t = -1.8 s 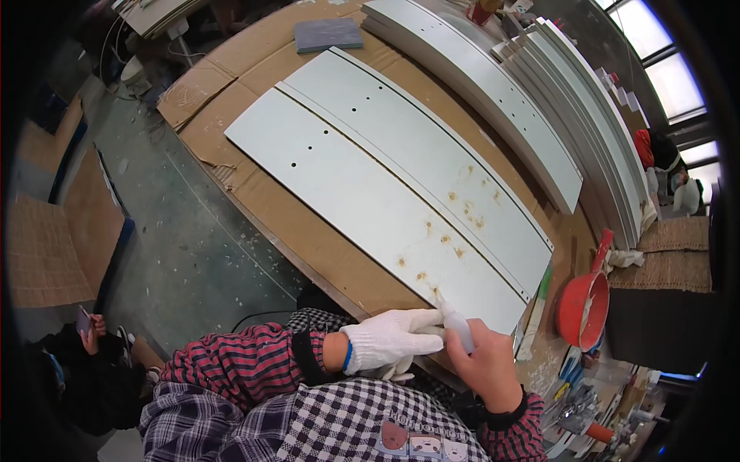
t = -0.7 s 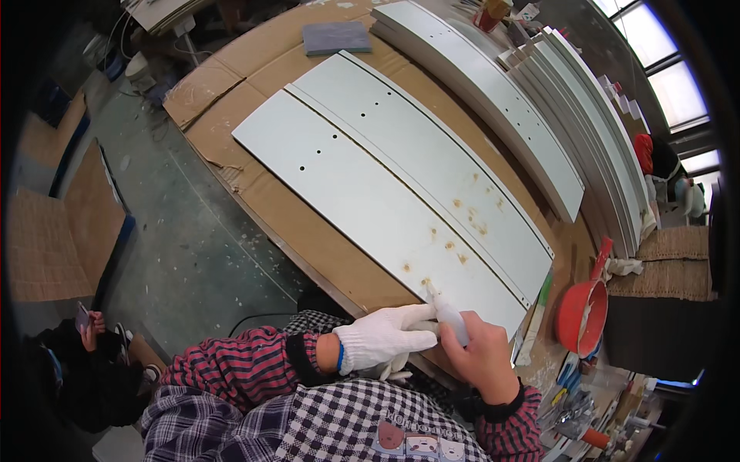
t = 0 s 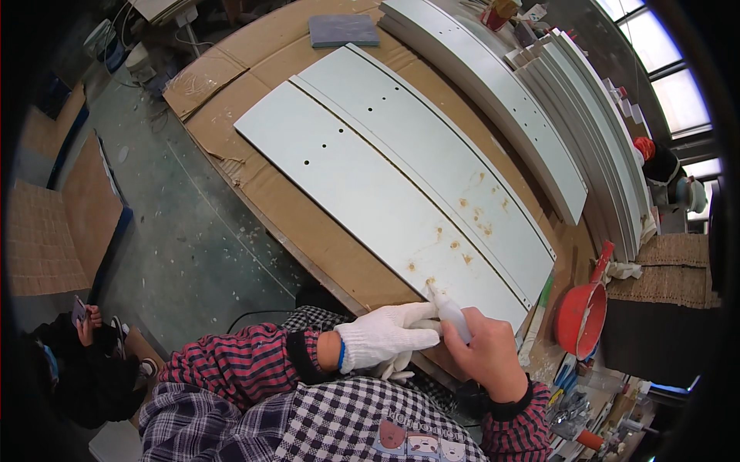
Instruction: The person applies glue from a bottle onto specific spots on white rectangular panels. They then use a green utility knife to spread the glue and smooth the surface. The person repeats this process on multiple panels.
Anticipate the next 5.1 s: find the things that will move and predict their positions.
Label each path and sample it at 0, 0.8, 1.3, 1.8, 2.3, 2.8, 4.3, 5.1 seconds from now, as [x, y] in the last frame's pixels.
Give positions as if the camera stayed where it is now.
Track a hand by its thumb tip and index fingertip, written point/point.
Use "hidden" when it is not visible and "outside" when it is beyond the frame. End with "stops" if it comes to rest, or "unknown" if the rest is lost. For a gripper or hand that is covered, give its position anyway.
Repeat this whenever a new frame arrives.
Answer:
small translucent glue bottle: [452, 315] [453, 315] [454, 317] [443, 306] [441, 302] [444, 302] [470, 286] [467, 267]
left hand: [435, 336]/[438, 310] [435, 336]/[439, 310] [435, 338]/[439, 309] [426, 327]/[425, 301] [424, 323]/[429, 298] [424, 324]/[430, 299] [456, 308]/[445, 277] [460, 286]/[461, 269]
right hand: [444, 327]/[461, 328] [445, 327]/[462, 330] [446, 329]/[461, 328] [435, 318]/[452, 319] [435, 314]/[454, 316] [435, 316]/[449, 311] [456, 295]/[469, 292] [457, 274]/[474, 279]

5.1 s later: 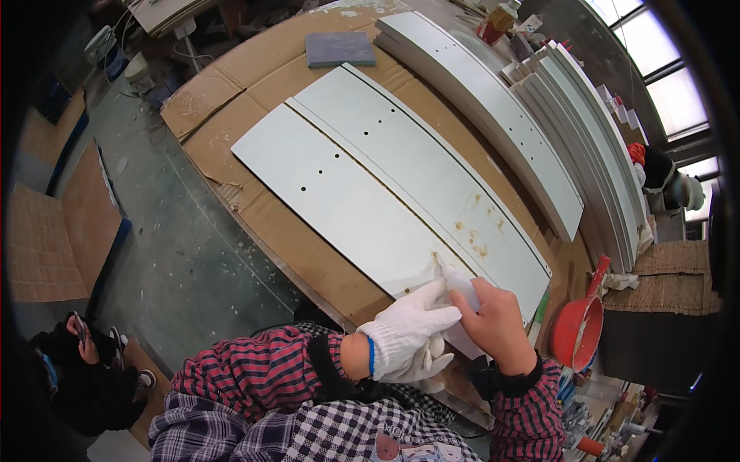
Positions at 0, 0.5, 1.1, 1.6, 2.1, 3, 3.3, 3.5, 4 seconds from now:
small translucent glue bottle: [462, 289] [465, 291] [474, 302] [473, 302] [475, 306] [480, 314] stops
left hand: [455, 308]/[457, 290] [458, 312]/[455, 289] [467, 324]/[466, 303] [467, 319]/[464, 301] [466, 318]/[463, 300] [476, 335]/[468, 310] [476, 334]/[473, 316] [477, 333]/[475, 314] [476, 333]/[472, 310]
right hand: [453, 296]/[469, 300] [457, 300]/[470, 301] [466, 312]/[480, 313] [466, 310]/[481, 313] unknown

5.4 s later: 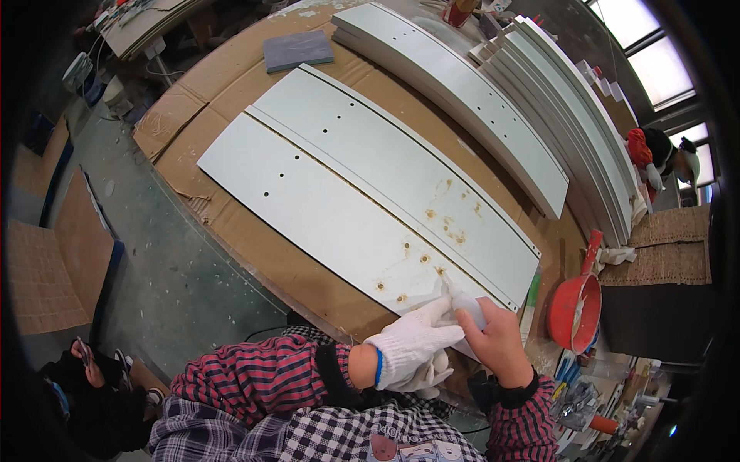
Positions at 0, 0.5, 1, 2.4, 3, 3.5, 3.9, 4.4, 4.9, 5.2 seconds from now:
small translucent glue bottle: [466, 307] [472, 308] [489, 303] [505, 289] [467, 311] [457, 321] [479, 316] [503, 291] [487, 275] [485, 276]
left hand: [463, 326]/[455, 303] [463, 332]/[455, 303] [472, 334]/[470, 292] [312, 264]/[331, 257] [387, 353]/[396, 344] [427, 362]/[430, 326] [463, 365]/[457, 316] [493, 332]/[474, 287] [489, 302]/[462, 270] [486, 303]/[461, 275]
right hand: [460, 316]/[468, 312] [461, 319]/[466, 309] [478, 315]/[481, 303] [493, 296]/[494, 287] [453, 323]/[458, 309] [444, 333]/[451, 317] [465, 326]/[471, 312] [492, 293]/[496, 284] [478, 280]/[485, 272] [477, 282]/[485, 279]

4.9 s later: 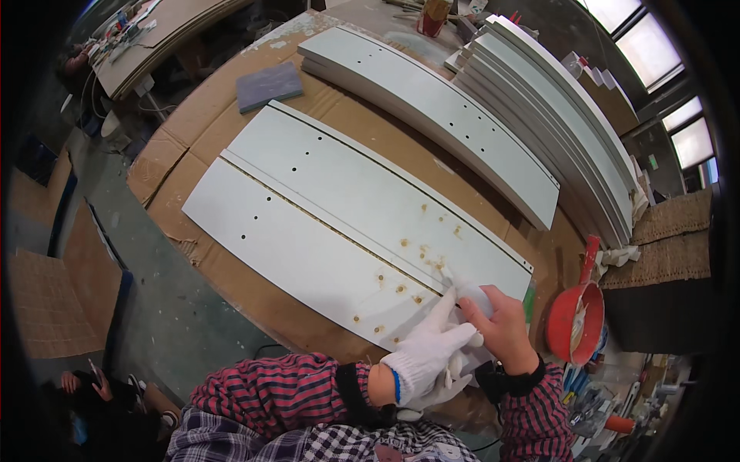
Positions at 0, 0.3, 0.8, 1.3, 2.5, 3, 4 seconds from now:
small translucent glue bottle: [472, 298] [470, 299] [470, 297] [470, 295] [471, 295] [460, 284] [458, 283]
left hand: [471, 327]/[448, 293] [470, 328]/[448, 298] [470, 325]/[448, 297] [470, 322]/[448, 296] [472, 322]/[451, 295] [461, 313]/[444, 285] [461, 312]/[444, 285]
right hand: [462, 304]/[471, 294] [461, 306]/[471, 301] [459, 304]/[473, 302] [459, 303]/[474, 302] [461, 303]/[473, 298] [450, 295]/[464, 288] [449, 293]/[464, 288]

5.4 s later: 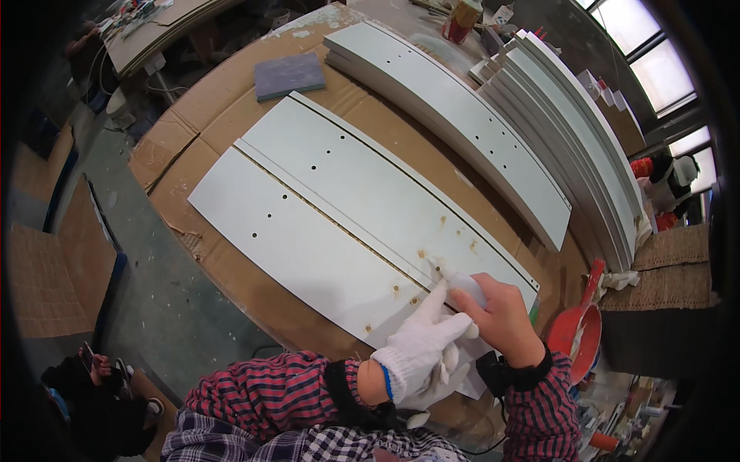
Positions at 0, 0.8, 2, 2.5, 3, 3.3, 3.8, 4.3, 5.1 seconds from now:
small translucent glue bottle: [465, 288] [456, 283] [457, 283] [482, 260] [477, 245] stops
left hand: [466, 316]/[451, 289] [457, 312]/[449, 290] [459, 312]/[450, 287] [483, 282]/[478, 264] [483, 265]/[485, 256] stops
right hand: [455, 298]/[467, 290] [445, 292]/[464, 288] [447, 292]/[463, 288] [469, 264]/[480, 266] [468, 251]/[481, 253] stops

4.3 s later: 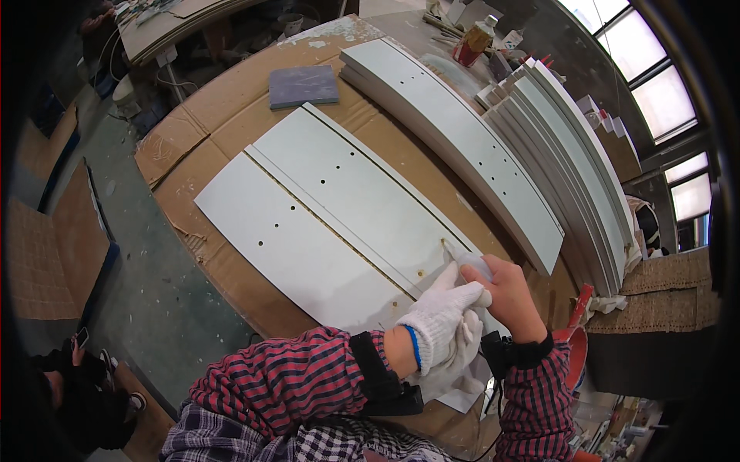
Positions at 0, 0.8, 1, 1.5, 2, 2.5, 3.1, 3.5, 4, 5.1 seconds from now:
small translucent glue bottle: [473, 267] [471, 266] [471, 266] [483, 283] [482, 281] [482, 279] [482, 280] [483, 280] [492, 291] [490, 291]
left hand: [477, 288]/[476, 281] [476, 285]/[477, 280] [476, 284]/[477, 279] [490, 303]/[487, 289] [489, 300]/[490, 291] [488, 296]/[488, 291] [488, 296]/[488, 292] [489, 298]/[489, 293] [497, 312]/[491, 292] [496, 310]/[497, 299]
right hand: [464, 270]/[477, 275] [461, 269]/[475, 275] [461, 269]/[476, 276] [477, 287]/[485, 292] [474, 284]/[484, 289] [473, 282]/[484, 288] [473, 281]/[484, 287] [473, 282]/[485, 286] [484, 295]/[488, 294] [484, 296]/[489, 298]

